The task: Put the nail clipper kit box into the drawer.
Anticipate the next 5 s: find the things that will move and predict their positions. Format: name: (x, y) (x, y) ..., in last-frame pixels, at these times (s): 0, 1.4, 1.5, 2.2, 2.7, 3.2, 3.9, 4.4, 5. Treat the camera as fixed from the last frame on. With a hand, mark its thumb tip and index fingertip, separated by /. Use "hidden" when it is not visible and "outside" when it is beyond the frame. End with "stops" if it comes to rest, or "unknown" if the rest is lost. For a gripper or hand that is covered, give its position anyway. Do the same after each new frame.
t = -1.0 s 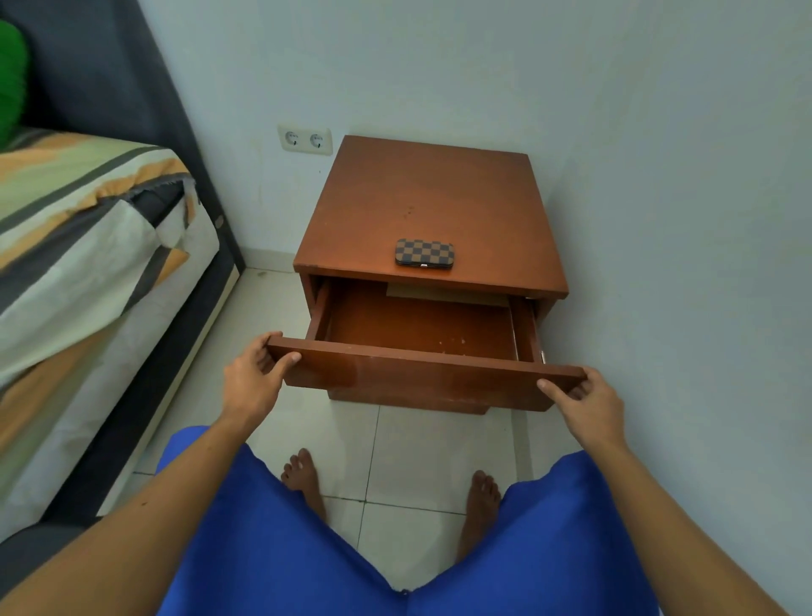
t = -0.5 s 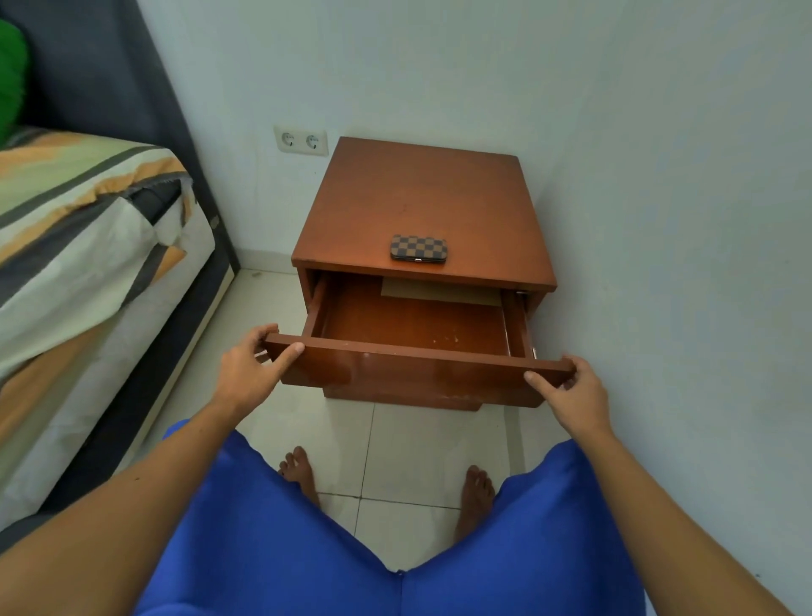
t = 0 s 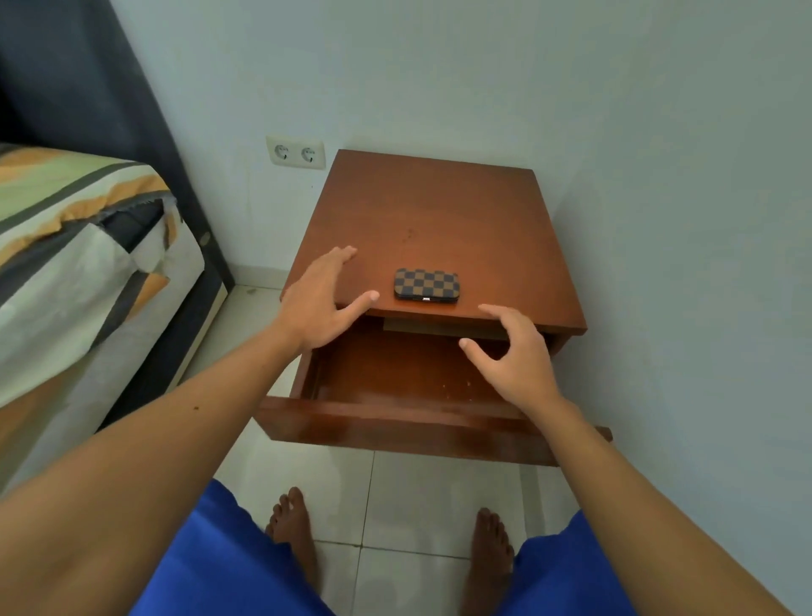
checkered nail clipper kit box: (426, 286) (413, 366) (413, 372) (408, 366) (408, 366) hidden hidden hidden hidden
brown wooden drawer: (426, 429) (426, 429) (426, 429) (426, 429) (423, 384) (419, 343) stops
left hand: (378, 291)/(355, 246) (388, 268)/(366, 238) (388, 268)/(367, 239) (388, 268)/(367, 238) (389, 269)/(367, 237) (388, 269)/(367, 238) (388, 268)/(368, 236) (388, 268)/(367, 235) (383, 293)/(378, 264)
right hand: (464, 340)/(480, 307) (415, 389)/(416, 347) (415, 394)/(417, 355) (411, 435)/(413, 348) (411, 383)/(434, 292) (416, 333)/(447, 271) (435, 265)/(456, 242) (432, 268)/(459, 244) (436, 302)/(452, 271)

